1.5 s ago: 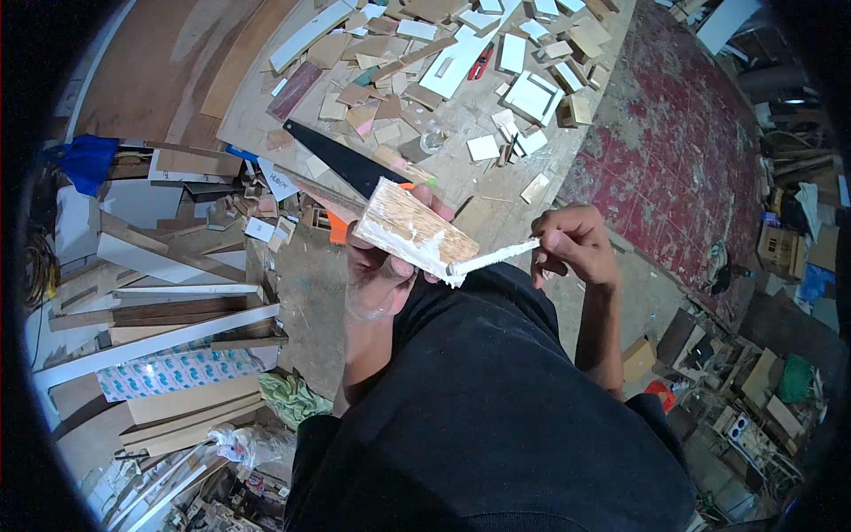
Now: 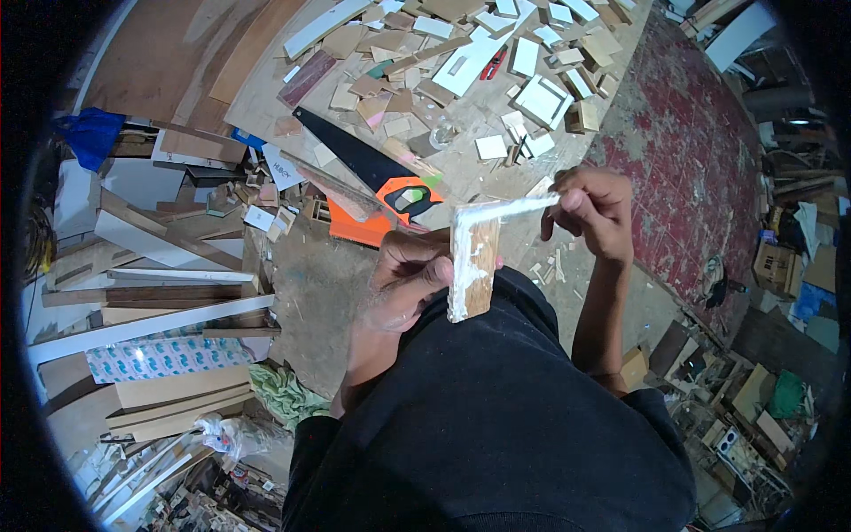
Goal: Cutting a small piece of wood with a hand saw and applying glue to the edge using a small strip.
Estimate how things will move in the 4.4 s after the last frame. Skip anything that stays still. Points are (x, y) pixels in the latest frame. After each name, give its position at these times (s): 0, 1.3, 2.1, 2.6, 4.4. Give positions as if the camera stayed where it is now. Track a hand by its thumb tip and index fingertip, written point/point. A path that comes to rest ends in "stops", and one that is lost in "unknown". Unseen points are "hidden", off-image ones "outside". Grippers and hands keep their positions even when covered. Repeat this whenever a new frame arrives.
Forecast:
small rectangular plywood piece: (473, 262) (475, 272) (476, 265) (489, 256) (459, 214)
thin glue spreader strip: (508, 207) (512, 218) (521, 205) (518, 204) (517, 249)
left hand: (445, 271)/(480, 247) (443, 287)/(475, 246) (444, 262)/(466, 226) (457, 249)/(492, 238) (436, 240)/(453, 187)
right hand: (565, 192)/(558, 212) (569, 210)/(557, 226) (576, 212)/(560, 218) (557, 210)/(556, 189) (554, 246)/(547, 226)

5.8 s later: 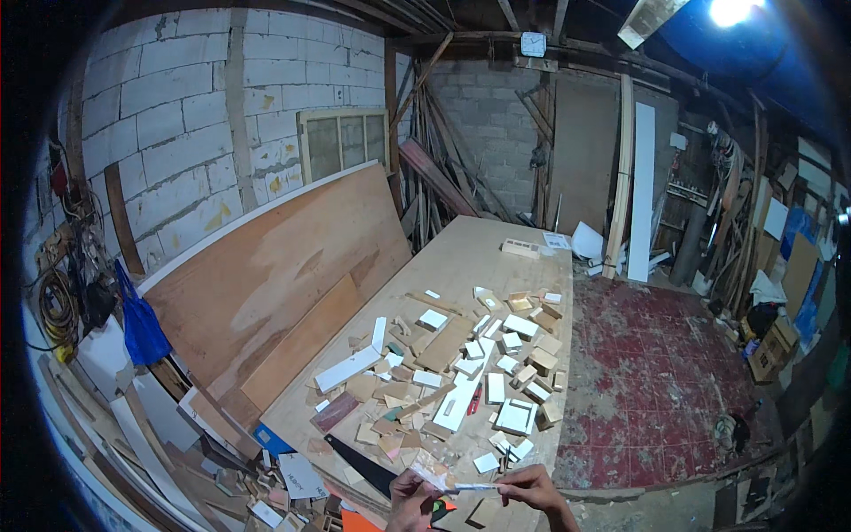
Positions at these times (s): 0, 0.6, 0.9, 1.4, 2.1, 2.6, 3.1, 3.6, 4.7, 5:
small rectangular plywood piece: (428, 477) (435, 466) (445, 440) (457, 441) (472, 449) (476, 463) (475, 458) (472, 452) (468, 455) (465, 455)
thin glue spreader strip: (477, 487) (486, 483) (482, 458) (496, 458) (495, 438) (495, 449) (500, 462) (511, 469) (514, 476) (508, 476)
left hand: (422, 483)/(423, 467) (433, 476)/(428, 464) (436, 450)/(446, 443) (443, 450)/(457, 439) (459, 458)/(467, 442) (455, 469)/(466, 455) (459, 463)/(470, 453) (458, 461)/(468, 449) stops
right hand: (500, 491)/(493, 489) (511, 483)/(505, 480) (514, 458)/(509, 452) (522, 449)/(516, 440) (524, 440)/(518, 432) (524, 440)/(517, 432) (529, 451)/(522, 444) (536, 456)/(528, 450) (538, 462)/(531, 457) (535, 464)/(527, 458)

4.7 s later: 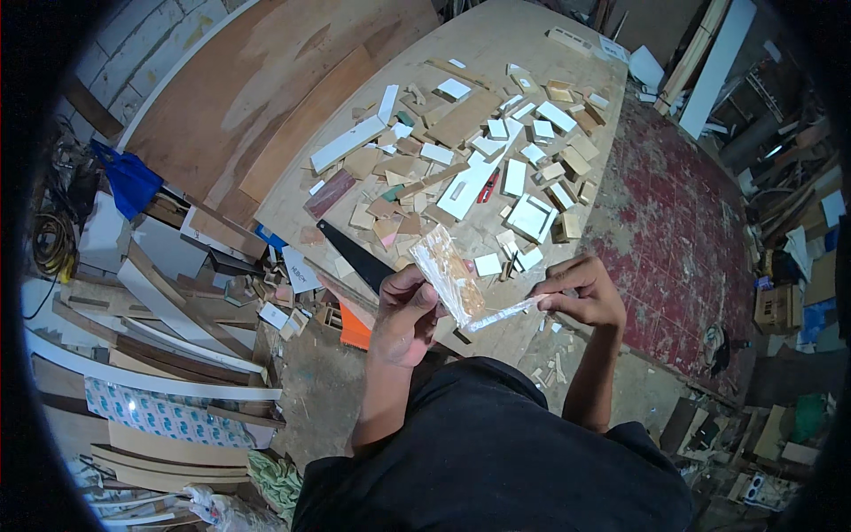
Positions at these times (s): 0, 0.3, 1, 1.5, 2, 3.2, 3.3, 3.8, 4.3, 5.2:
small rectangular plywood piece: (448, 275) (444, 276) (466, 300) (468, 304) (463, 299) (473, 315) (473, 314) (474, 304) (480, 315) (477, 322)
thin glue spreader strip: (507, 313) (500, 310) (491, 281) (494, 256) (507, 265) (503, 275) (503, 275) (506, 281) (512, 273) (514, 275)
left hand: (428, 290)/(444, 264) (424, 293)/(441, 263) (440, 303)/(458, 282) (441, 305)/(461, 287) (449, 304)/(458, 280) (451, 310)/(464, 293) (452, 308)/(466, 292) (454, 303)/(466, 285) (458, 317)/(474, 297) (453, 321)/(470, 300)
right hand: (541, 303)/(534, 292) (536, 304)/(528, 291) (535, 277)/(528, 259) (532, 264)/(528, 242) (545, 275)/(547, 247) (540, 282)/(535, 272) (539, 283)/(532, 275) (555, 274)/(540, 302) (557, 264)/(556, 299) (564, 266)/(563, 298)

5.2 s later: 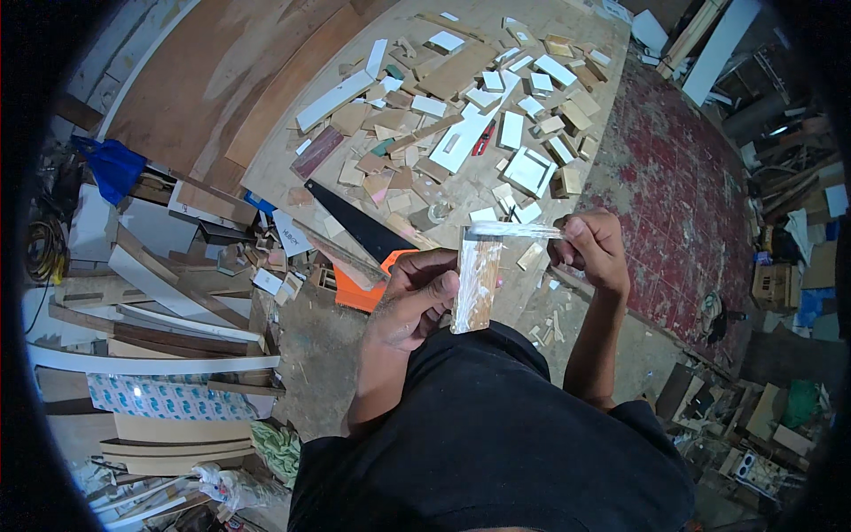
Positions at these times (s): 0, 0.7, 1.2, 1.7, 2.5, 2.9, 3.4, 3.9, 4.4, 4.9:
small rectangular plywood piece: (476, 281) (475, 287) (475, 287) (476, 287) (465, 274) (458, 281) (467, 297) (477, 305) (477, 297) (432, 273)
thin glue spreader strip: (516, 230) (508, 236) (510, 226) (514, 236) (506, 305) (503, 304) (502, 287) (500, 269) (500, 284) (477, 301)
left hand: (450, 280)/(468, 256) (439, 287)/(464, 264) (441, 290)/(465, 261) (441, 291)/(462, 262) (440, 287)/(459, 261) (437, 300)/(457, 264) (448, 314)/(458, 276) (459, 320)/(469, 286) (456, 310)/(463, 280) (417, 288)/(428, 255)
right hand: (571, 222)/(569, 256) (558, 226)/(561, 261) (560, 224)/(561, 258) (569, 227)/(568, 262) (557, 286)/(569, 312) (551, 284)/(563, 312) (558, 273)/(562, 303) (556, 260)/(562, 295) (550, 263)/(563, 293) (514, 277)/(534, 303)

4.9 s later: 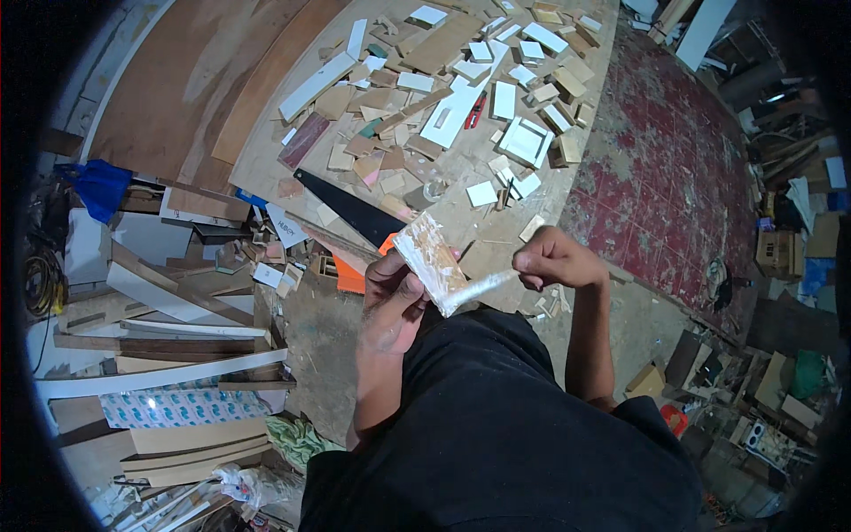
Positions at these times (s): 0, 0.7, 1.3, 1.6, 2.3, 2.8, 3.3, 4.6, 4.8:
small rectangular plywood piece: (431, 262) (360, 244) (383, 252) (379, 259) (350, 263) (355, 262) stops
thin glue spreader strip: (481, 286) (477, 196) (445, 189) (443, 186) (444, 185) (441, 186) (442, 192) (450, 193) (455, 192)
left hand: (416, 279)/(425, 242) (344, 257)/(348, 236) (364, 259)/(376, 242) (358, 267)/(372, 247) (332, 270)/(344, 254) (338, 269)/(347, 256) (339, 272)/(345, 259) stops
right hand: (518, 258)/(541, 283) (478, 193)/(494, 213) (445, 191)/(459, 197) (444, 189)/(456, 191) (450, 183)/(462, 184) (444, 188)/(447, 185) (443, 192)/(448, 192) (449, 197)/(454, 193) (456, 192)/(461, 190)

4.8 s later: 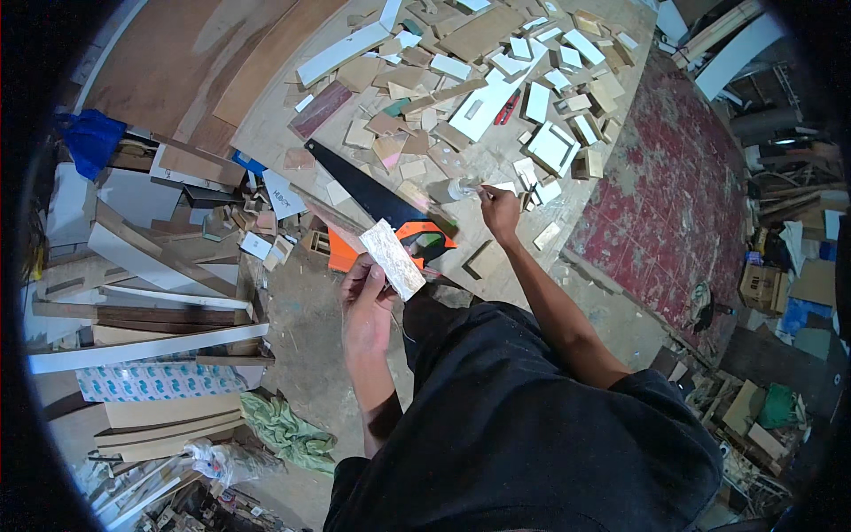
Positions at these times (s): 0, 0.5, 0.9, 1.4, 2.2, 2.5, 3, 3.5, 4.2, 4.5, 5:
small rectangular plywood piece: (392, 261) (422, 252) (494, 267) (519, 284) (520, 298) (519, 300) (519, 309) (511, 296) (531, 306) (528, 308) (505, 295)
thin glue spreader strip: (477, 189) (519, 206) (554, 255) (559, 257) (574, 238) (564, 260) (568, 249) (554, 308) (570, 265) (571, 270) (546, 318)
left hand: (373, 270)/(379, 253) (410, 259)/(415, 243) (479, 273)/(478, 247) (507, 299)/(506, 264) (502, 300)/(509, 269) (497, 298)/(506, 273) (493, 310)/(504, 274) (486, 296)/(497, 270) (507, 311)/(522, 275) (502, 311)/(516, 279) (480, 304)/(498, 267)
right hand: (480, 189)/(483, 187) (560, 209)/(548, 209) (614, 234)/(602, 259) (622, 231)/(613, 262) (646, 237)/(619, 230) (632, 254)/(607, 247) (631, 246)/(603, 238) (614, 280)/(589, 271) (634, 246)/(607, 236) (634, 249)/(606, 236) (608, 285)/(584, 273)

